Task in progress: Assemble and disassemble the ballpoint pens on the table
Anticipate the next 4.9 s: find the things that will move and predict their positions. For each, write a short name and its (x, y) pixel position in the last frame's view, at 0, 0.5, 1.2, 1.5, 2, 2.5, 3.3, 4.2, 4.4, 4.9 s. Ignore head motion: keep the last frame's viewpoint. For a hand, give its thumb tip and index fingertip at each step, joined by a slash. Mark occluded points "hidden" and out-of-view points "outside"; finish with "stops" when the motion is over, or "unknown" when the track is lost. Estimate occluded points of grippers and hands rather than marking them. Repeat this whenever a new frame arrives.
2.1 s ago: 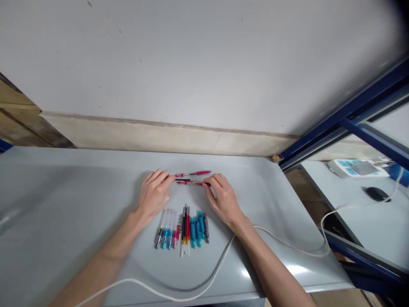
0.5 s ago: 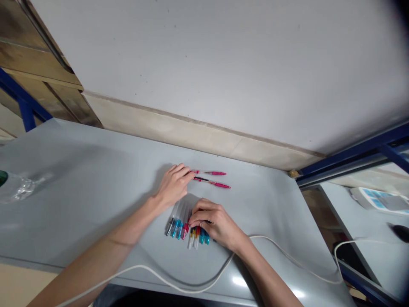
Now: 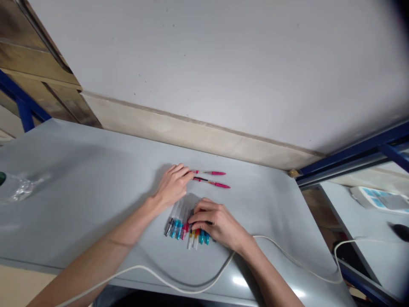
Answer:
gray pen grip: hidden (230, 205) (229, 238) stops
black ink refill: (201, 179) (201, 179) (209, 185) (226, 187) (205, 212) (198, 223) hidden hidden hidden hidden
clear pen barrel with pink clip: (201, 180) (201, 180) (201, 180) (201, 180) (201, 180) (201, 180) (198, 180) (199, 192) (198, 192) hidden
pink pen grip: (222, 185) (222, 185) (222, 185) (222, 185) (222, 185) (222, 185) (220, 186) (210, 197) stops
left hand: (182, 179)/(191, 181) (183, 179)/(192, 180) (195, 186)/(204, 187) (188, 175)/(188, 174) (185, 180)/(183, 182) (185, 182)/(182, 184) (197, 182)/(199, 174) (195, 190)/(192, 196) (194, 190)/(192, 196) (192, 191)/(194, 196)
right hand: (192, 224)/(189, 226) (226, 203)/(226, 210) (215, 189)/(211, 184) (236, 179)/(227, 182) (205, 199)/(206, 204) (195, 212)/(204, 213) (216, 184)/(213, 185) (204, 195)/(202, 193) (203, 195)/(202, 190) (203, 195)/(203, 195)

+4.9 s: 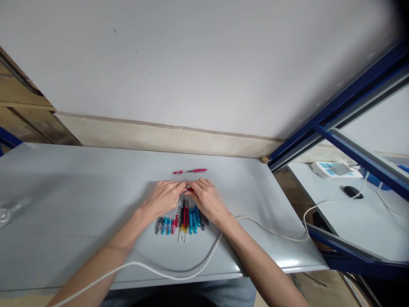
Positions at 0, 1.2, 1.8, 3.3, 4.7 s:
pink pen grip: (190, 188) hidden hidden hidden (216, 208)
red ink refill: hidden (189, 184) (184, 180) stops
left hand: (177, 189)/(180, 194) (173, 186)/(181, 190) (164, 184)/(175, 185) stops
right hand: (187, 190)/(187, 191) (194, 185)/(193, 189) (201, 181)/(200, 184) (186, 199)/(182, 206) (212, 196)/(211, 202)

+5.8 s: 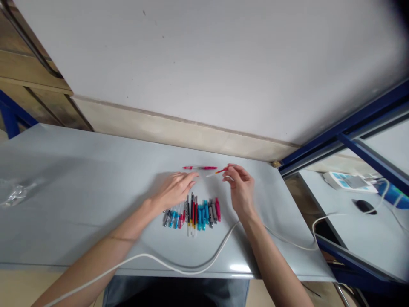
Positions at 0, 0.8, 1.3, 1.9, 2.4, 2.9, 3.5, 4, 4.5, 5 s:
clear pen barrel with pink clip: (195, 177) (181, 174) (159, 209) stops
red ink refill: (222, 171) (193, 215) hidden hidden hidden hidden hidden hidden hidden hidden
clear pen barrel with pink clip: (190, 168) (190, 168) (190, 168) (191, 177) (190, 180) (190, 181) (192, 181) hidden hidden hidden
pink pen grip: (210, 168) (210, 168) (210, 168) (202, 180) (200, 182) (201, 183) (202, 183) hidden hidden hidden
black ink refill: hidden hidden hidden hidden hidden hidden hidden (198, 179) (190, 168) (192, 170)
left hand: (194, 182)/(199, 178) (184, 172)/(185, 172) (176, 185)/(173, 187) (189, 176)/(194, 179) (181, 183)/(189, 185) (180, 185)/(189, 185) (182, 185)/(191, 186) (189, 180)/(197, 181) (172, 172)/(182, 174) (175, 173)/(183, 175)
right hand: (229, 169)/(229, 168) (190, 203)/(189, 204) (218, 175)/(213, 161) (208, 178)/(202, 184) (202, 182)/(199, 185) (199, 184)/(196, 181) (202, 182)/(198, 183) (202, 183)/(198, 182) (214, 178)/(212, 185) (206, 181)/(213, 195)

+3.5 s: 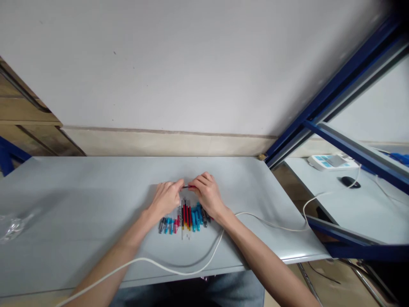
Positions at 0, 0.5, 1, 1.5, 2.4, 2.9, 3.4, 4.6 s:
pink pen grip: (192, 187) hidden hidden hidden hidden hidden hidden (213, 206)
black ink refill: hidden (187, 183) (178, 175) (181, 176) stops
left hand: (173, 191)/(182, 191) (178, 186)/(186, 185) (162, 181)/(172, 181) (165, 181)/(173, 183) (165, 184)/(174, 184) (166, 183)/(175, 184) (166, 183)/(175, 184) (172, 180)/(175, 185)
right hand: (191, 186)/(188, 187) (190, 187)/(187, 186) (200, 179)/(200, 186) (193, 183)/(203, 196) (198, 190)/(189, 193) (189, 201)/(181, 207) (187, 204)/(179, 212) (211, 197)/(211, 201)

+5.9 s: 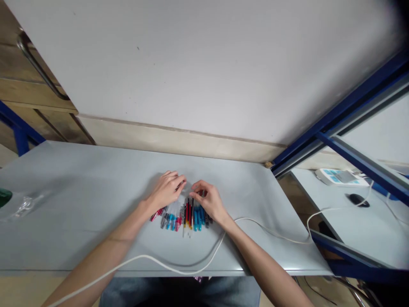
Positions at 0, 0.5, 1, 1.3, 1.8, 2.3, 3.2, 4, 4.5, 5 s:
clear pen barrel with pink clip: (180, 185) (178, 181) (155, 194) (161, 205) stops
left hand: (185, 182)/(185, 184) (181, 179)/(182, 182) (165, 180)/(163, 179) (171, 179)/(168, 183) (169, 176)/(167, 180) (170, 176)/(167, 182) (170, 176)/(167, 182) (170, 176)/(167, 182) (170, 176)/(167, 182) (172, 186)/(163, 194)
right hand: (189, 193)/(192, 190) (189, 205)/(191, 203) (192, 199)/(194, 202) (202, 187)/(200, 189) (216, 171)/(206, 176) (216, 171)/(208, 176) (210, 178)/(209, 179) (208, 180)/(208, 188) (212, 187)/(205, 192) (204, 185)/(204, 190)

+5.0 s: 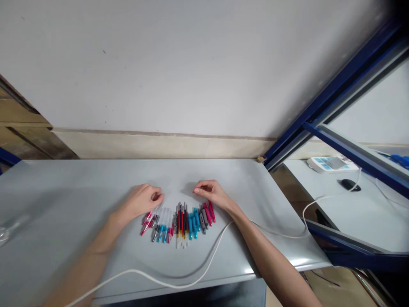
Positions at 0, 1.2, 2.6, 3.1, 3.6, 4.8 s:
clear pen barrel with gray clip: (154, 219) hidden hidden (163, 194) hidden (168, 197)
black ink refill: hidden hidden (205, 183) (209, 197) (202, 183) (178, 191)
left hand: (163, 194)/(153, 204) (165, 190)/(160, 193) (166, 186)/(166, 192) (171, 189)/(168, 195) (167, 188)/(170, 192) (174, 195)/(174, 198)
right hand: (195, 191)/(195, 195) (182, 200)/(187, 204) (211, 170)/(209, 180) (215, 184)/(212, 195) (207, 171)/(205, 179) (188, 187)/(185, 190)

